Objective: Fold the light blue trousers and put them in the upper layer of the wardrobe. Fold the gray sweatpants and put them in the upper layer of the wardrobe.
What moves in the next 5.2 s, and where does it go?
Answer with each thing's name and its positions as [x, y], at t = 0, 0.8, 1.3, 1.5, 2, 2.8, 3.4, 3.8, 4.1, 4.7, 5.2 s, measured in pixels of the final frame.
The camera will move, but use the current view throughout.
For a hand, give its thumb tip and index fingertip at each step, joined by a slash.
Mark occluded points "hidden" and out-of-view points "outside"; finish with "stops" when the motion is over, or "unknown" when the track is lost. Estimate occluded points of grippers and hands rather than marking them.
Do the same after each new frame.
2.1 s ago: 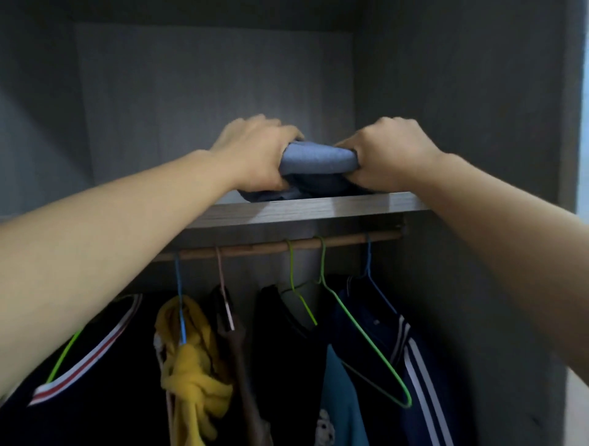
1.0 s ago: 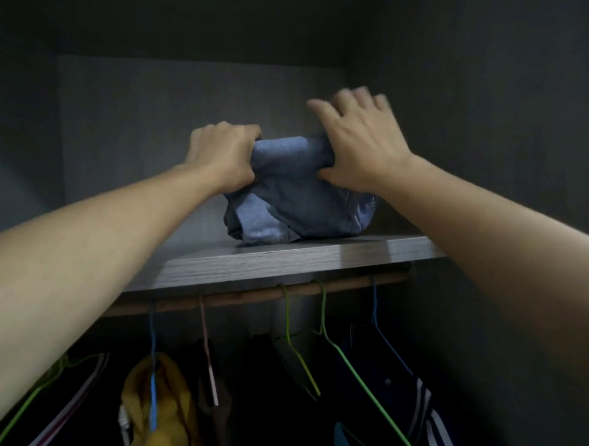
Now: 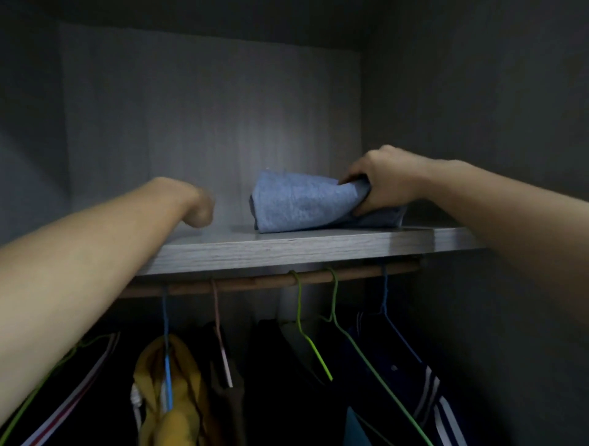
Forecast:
folded light blue trousers: [318, 202] [338, 205] [343, 209] [343, 209] hidden hidden hidden hidden hidden hidden hidden
left hand: [203, 213]/[199, 213] [313, 209]/[318, 183] [306, 173]/[301, 142] [352, 183]/[337, 132] unknown
right hand: [349, 217]/[339, 192] [372, 203]/[356, 193] [415, 188]/[409, 153] [475, 226]/[477, 173] unknown

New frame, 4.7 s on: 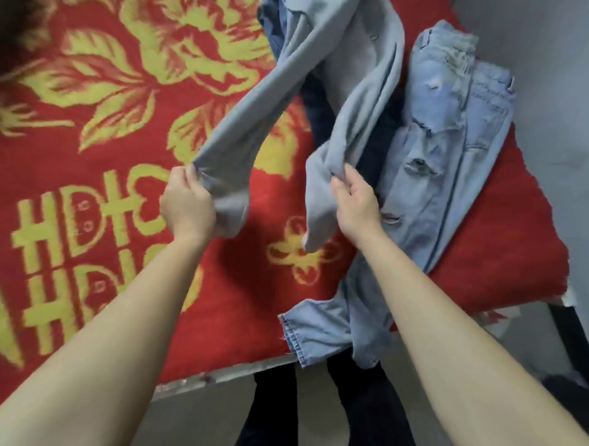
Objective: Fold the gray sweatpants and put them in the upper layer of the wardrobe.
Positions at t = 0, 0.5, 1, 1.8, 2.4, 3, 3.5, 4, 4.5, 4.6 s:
gray sweatpants: [308, 78] [216, 249] [221, 250] [221, 261] outside hidden hidden hidden hidden outside
left hand: [184, 167]/[191, 179] [114, 365]/[107, 353] [172, 252]/[182, 239] [219, 254]/[221, 256] unknown
right hand: [333, 181]/[324, 171] [234, 292]/[248, 305] [210, 231]/[200, 206] [267, 225]/[271, 224] unknown

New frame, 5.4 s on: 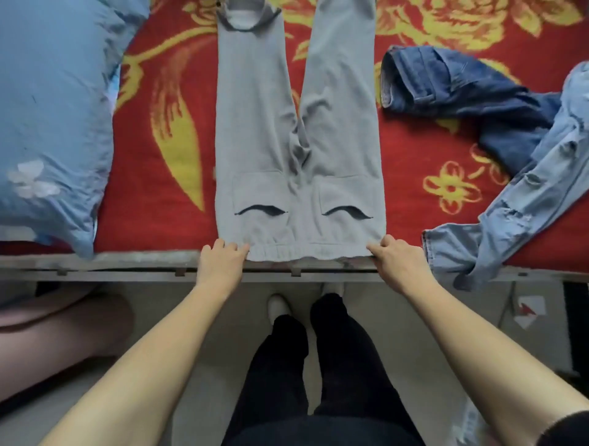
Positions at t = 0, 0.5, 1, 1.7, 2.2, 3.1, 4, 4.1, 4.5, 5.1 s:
gray sweatpants: [299, 152] [302, 187] [303, 207] [311, 182] [275, 195] [255, 161] [259, 125] [261, 129] [259, 117] [263, 99]
left hand: [230, 262]/[243, 243] [269, 277]/[268, 259] [362, 234]/[355, 232] [360, 228]/[359, 229] [241, 237]/[242, 232] [235, 153]/[222, 151] [234, 117]/[230, 119] [232, 114]/[235, 121] [223, 89]/[219, 95] [219, 63]/[206, 49]
right hand: [378, 254]/[374, 249] [362, 268]/[362, 261] [380, 180]/[378, 182] [376, 165]/[371, 160] [248, 157]/[250, 138] [266, 153]/[272, 137] [239, 59]/[242, 47] [236, 73]/[245, 55] [237, 77]/[248, 63] [240, 27]/[242, 4]

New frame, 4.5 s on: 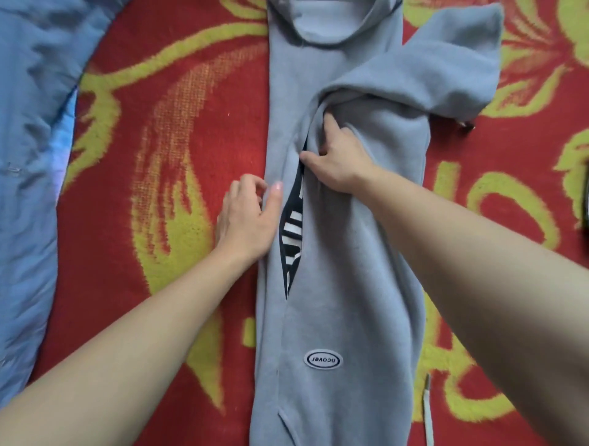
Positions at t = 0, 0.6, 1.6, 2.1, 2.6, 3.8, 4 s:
gray sweatpants: [341, 235] [343, 186] [336, 173] [345, 162] [343, 166] [337, 195] [335, 215]
left hand: [279, 184]/[268, 188] [269, 114]/[247, 83] [267, 111]/[247, 80] [267, 111]/[246, 81] [263, 111]/[247, 81] [246, 79]/[227, 58] [320, 216]/[317, 171]
right hand: [303, 151]/[323, 117] [319, 45]/outside [404, 70]/[405, 97] outside [283, 61]/[301, 68] [363, 111]/[389, 70] [357, 226]/[373, 184]

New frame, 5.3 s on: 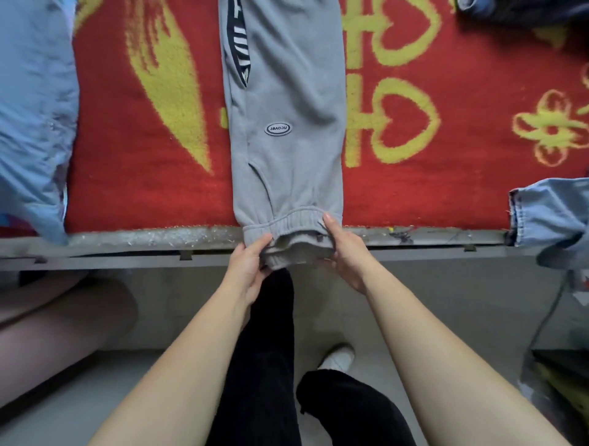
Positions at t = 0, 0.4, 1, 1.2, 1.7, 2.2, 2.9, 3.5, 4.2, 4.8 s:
gray sweatpants: [287, 101] [295, 118] [287, 86] [287, 91] [294, 102] [289, 42] [292, 53] [296, 116] [274, 96] [270, 57]
left hand: [273, 238]/[268, 233] [287, 282]/[285, 269] [264, 127]/[243, 123] [270, 174]/[260, 159] [259, 211]/[272, 166] [255, 84]/[254, 91] [262, 93]/[252, 104] [267, 145]/[263, 156] [223, 126]/[233, 131] [256, 70]/[240, 43]
right hand: [321, 216]/[313, 233] [340, 264]/[325, 266] [346, 90]/[339, 114] [319, 148]/[327, 160] [340, 199]/[321, 161] [339, 67]/[335, 77] [339, 65]/[354, 75] [346, 168]/[336, 122] [343, 113]/[324, 96] [298, 53]/[294, 24]

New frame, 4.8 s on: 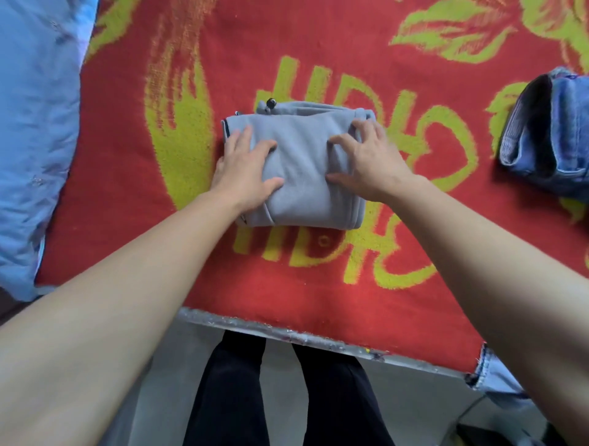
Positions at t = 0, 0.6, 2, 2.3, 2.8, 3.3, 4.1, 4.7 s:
gray sweatpants: [299, 167] [299, 160] [190, 366] outside hidden hidden hidden hidden
left hand: [281, 179]/[271, 142] [269, 132]/[273, 96] [141, 409]/[130, 396] unknown
right hand: [329, 175]/[334, 138] [326, 136]/[316, 96] [290, 387]/[265, 372] outside unknown

